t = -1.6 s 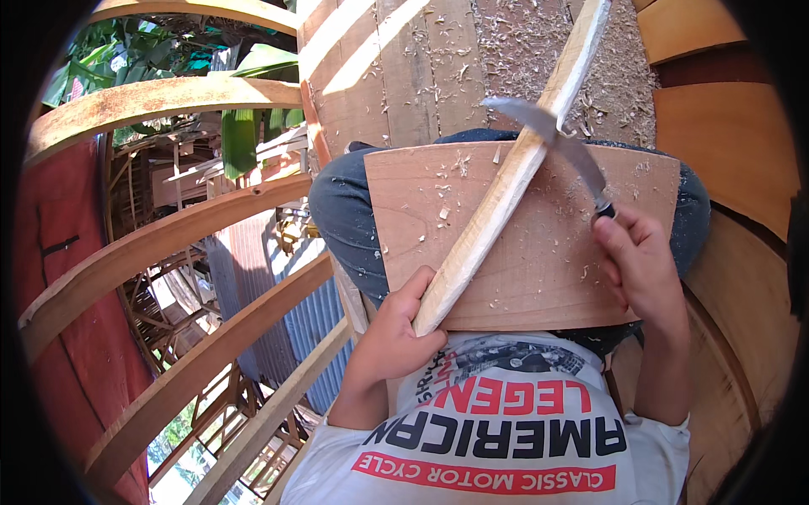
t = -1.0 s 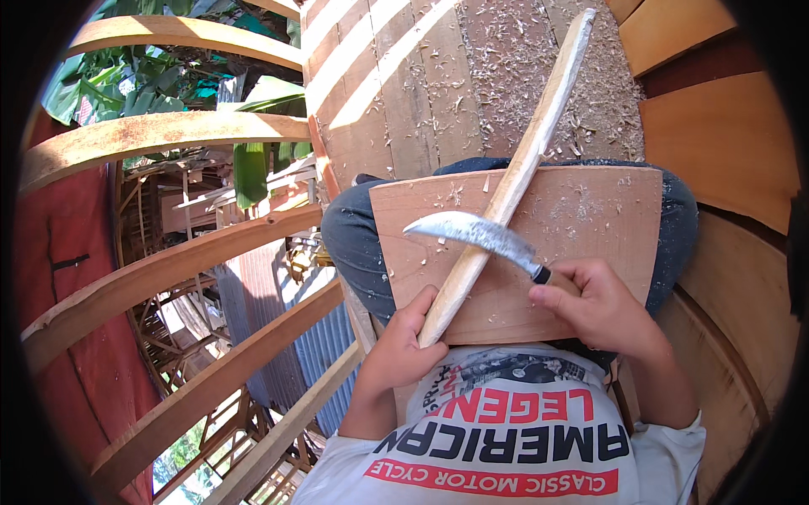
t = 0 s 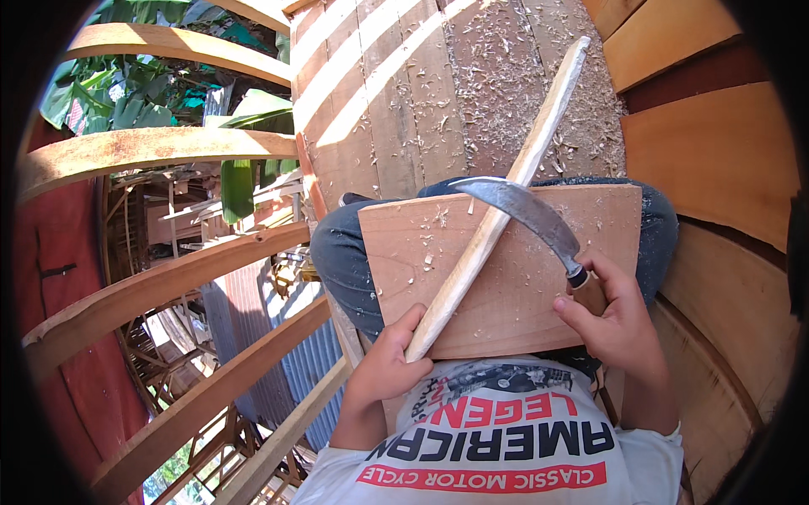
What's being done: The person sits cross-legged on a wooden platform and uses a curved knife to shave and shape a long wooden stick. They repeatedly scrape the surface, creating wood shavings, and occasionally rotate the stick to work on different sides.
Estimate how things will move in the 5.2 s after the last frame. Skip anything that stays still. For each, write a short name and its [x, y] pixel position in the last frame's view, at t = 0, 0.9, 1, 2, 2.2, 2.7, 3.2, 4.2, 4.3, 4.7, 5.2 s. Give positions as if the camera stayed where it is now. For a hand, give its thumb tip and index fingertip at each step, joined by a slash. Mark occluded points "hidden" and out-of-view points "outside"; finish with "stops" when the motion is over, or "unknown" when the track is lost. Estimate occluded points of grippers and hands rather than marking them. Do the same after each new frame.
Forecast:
long wooden stick: [508, 202] [488, 197] [488, 197] [511, 214] [510, 205] [500, 206] [502, 206] [514, 214] [511, 203] [518, 219] [373, 135]
curved knife: [544, 221] [484, 270] [485, 270] [627, 139] [513, 252] [589, 176] [615, 129] [531, 238] [541, 213] [654, 130] [646, 181]
flat wooden board: [502, 270] [502, 270] [502, 270] [502, 270] [502, 270] [502, 270] [502, 270] [502, 270] [502, 270] [502, 270] [519, 278]
left hand: [427, 361]/[434, 327] [433, 353]/[442, 329] [432, 354]/[440, 331] [424, 372]/[439, 337] [427, 369]/[439, 342] [425, 370]/[437, 342] [424, 368]/[438, 344] [438, 363]/[445, 343] [445, 359]/[451, 338] [439, 361]/[445, 343] [393, 361]/[389, 338]
right hand: [558, 301]/[566, 293] [497, 291]/[541, 294] [503, 285]/[546, 288] [625, 171]/[645, 204] [541, 260]/[584, 268] [599, 207]/[629, 234] [605, 166]/[634, 201] [544, 252]/[592, 259] [550, 232]/[598, 240] [651, 161]/[671, 205] [643, 219]/[642, 241]

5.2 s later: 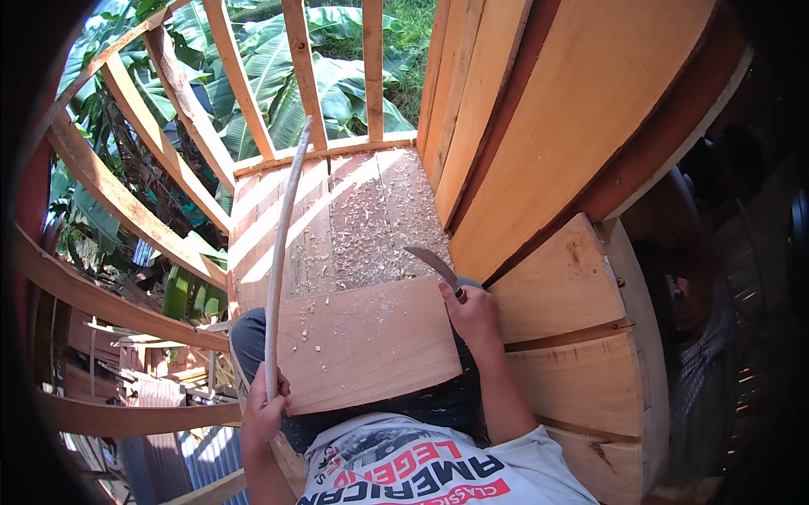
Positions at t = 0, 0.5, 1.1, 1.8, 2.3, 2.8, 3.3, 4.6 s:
long wooden stick: [278, 252] [184, 263] [238, 256] [294, 228] [356, 228] [348, 233] [366, 234] [368, 232]
curved knife: [439, 265] [458, 277] [477, 315] [439, 272] [369, 263] [359, 251] [388, 185] [380, 267]
left hand: [284, 399]/[281, 380] [265, 374]/[255, 343] [264, 384]/[260, 350] [301, 353]/[292, 339] [346, 347]/[339, 323] [342, 363]/[339, 341] [342, 366]/[338, 347] [330, 359]/[313, 330]
right hand: [439, 286]/[456, 306] [456, 302]/[461, 324] [457, 313]/[451, 324] [429, 286]/[453, 302] [371, 268]/[405, 261] [358, 263]/[394, 262] [374, 226]/[401, 239] [380, 266]/[418, 266]

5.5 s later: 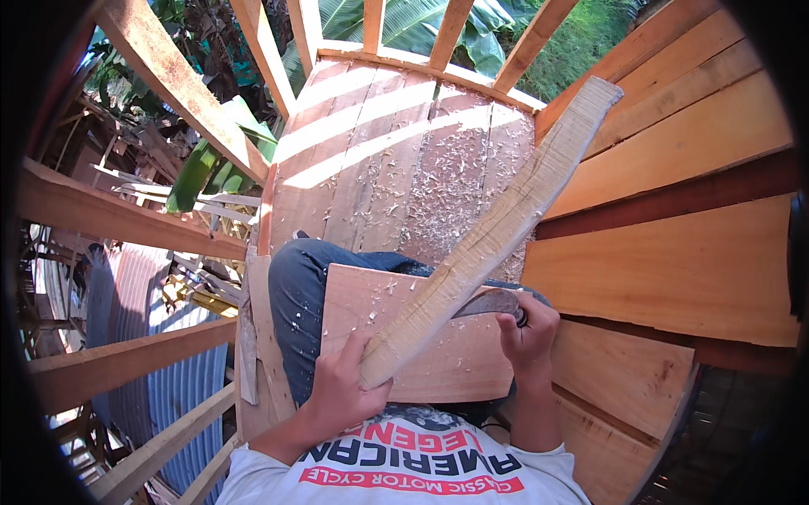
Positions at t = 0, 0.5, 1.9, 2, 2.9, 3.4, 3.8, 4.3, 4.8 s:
long wooden stick: [496, 235] [496, 271] [487, 262] [481, 252] [469, 203] [458, 202] [459, 201] [475, 221] [504, 227]
curved knife: [496, 300] [584, 227] [485, 305] [481, 293] [452, 270] [444, 281] [528, 225] [530, 233] [555, 228]
left hand: [389, 373]/[378, 341] [381, 383]/[374, 351] [389, 377]/[382, 348] [389, 371]/[382, 345] [381, 341]/[373, 312] [377, 338]/[366, 318] [373, 333]/[360, 313] [389, 341]/[377, 316] [400, 344]/[390, 312]
right hand: [501, 306]/[520, 310] [569, 255]/[568, 283] [479, 314]/[508, 319] [487, 302]/[514, 311] [491, 284]/[505, 290] [473, 292]/[490, 291] [492, 274]/[503, 275] [512, 269]/[515, 275] [517, 274]/[524, 274]

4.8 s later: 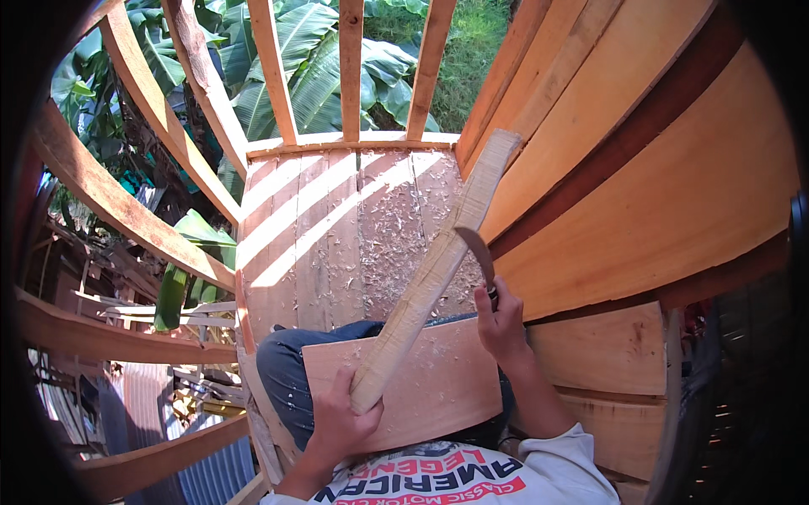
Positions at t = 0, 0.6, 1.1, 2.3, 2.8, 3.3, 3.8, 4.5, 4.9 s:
long wooden stick: [436, 271] [416, 270] [422, 277] [409, 239] [390, 273] [369, 288] [413, 253] [401, 244] [420, 261]
curved knife: [482, 255] [404, 352] [412, 343] [419, 302] [430, 276] [418, 279] [430, 274] [395, 308] [436, 286]
left hand: [380, 397]/[362, 373] [365, 394]/[346, 368] [384, 403]/[361, 366] [385, 368]/[359, 328] [380, 383]/[354, 342] [372, 392]/[343, 362] [377, 395]/[350, 359] [366, 398]/[347, 364] [369, 407]/[351, 376]
right hand: [460, 307]/[469, 304] [430, 337]/[451, 333] [439, 330]/[458, 328] [436, 284]/[449, 286] [454, 254]/[457, 265] [421, 288]/[432, 283] [420, 311]/[448, 305] [414, 312]/[444, 309] [436, 310]/[457, 318]

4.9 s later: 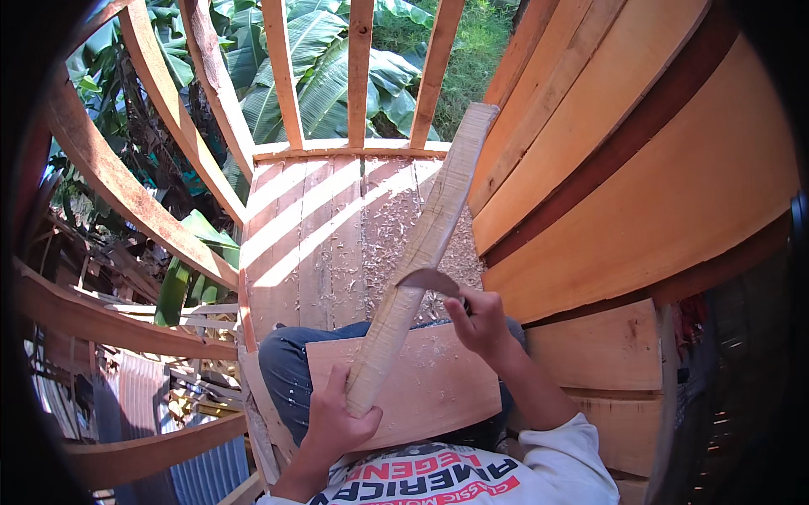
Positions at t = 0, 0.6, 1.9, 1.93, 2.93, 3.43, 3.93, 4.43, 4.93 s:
long wooden stick: [422, 258] [401, 253] [429, 254] [430, 255] [423, 295] [395, 312] [397, 318] [391, 329] [396, 323]
curved knife: [437, 282] [407, 321] [461, 339] [464, 339] [447, 322] [428, 351] [430, 302] [418, 317] [413, 316]
left hand: [371, 400]/[354, 368] [375, 415]/[373, 382] [434, 372]/[432, 357] [434, 374]/[432, 359] [394, 421]/[385, 400] [396, 401]/[391, 382] [399, 403]/[398, 389] [400, 403]/[399, 397] [394, 410]/[395, 399]
right hand: [437, 303]/[457, 313] [418, 330]/[433, 335] [448, 353]/[451, 364] [450, 351]/[454, 362] [460, 314]/[469, 330] [422, 354]/[447, 358] [433, 321]/[459, 327] [426, 337]/[449, 343] [417, 342]/[447, 339]

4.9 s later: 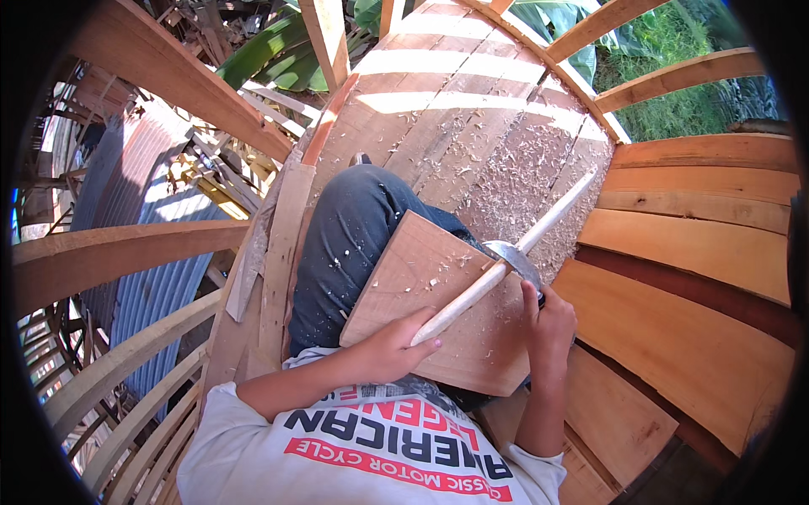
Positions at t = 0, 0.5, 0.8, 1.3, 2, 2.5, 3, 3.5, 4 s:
long wooden stick: [508, 261] [505, 262] [505, 261] [504, 254] [515, 258] [507, 259] [507, 259] [524, 267] [616, 264]
curved knife: [520, 263] [528, 253] [536, 249] [461, 283] [549, 242] [545, 243] [507, 250] [606, 267] [604, 297]
left hand: [439, 345]/[443, 330] [438, 345]/[439, 334] [437, 346]/[438, 331] [436, 341]/[440, 324] [442, 336]/[443, 299] [427, 344]/[437, 327] [428, 347]/[432, 325] [427, 346]/[433, 324] [489, 345]/[502, 312]
right hand: [508, 293]/[526, 308] [495, 296]/[517, 309] [542, 269]/[545, 292] [499, 287]/[517, 301] [538, 273]/[545, 290] [535, 269]/[540, 291] [533, 266]/[539, 291] [596, 292]/[580, 314] [608, 311]/[611, 329]

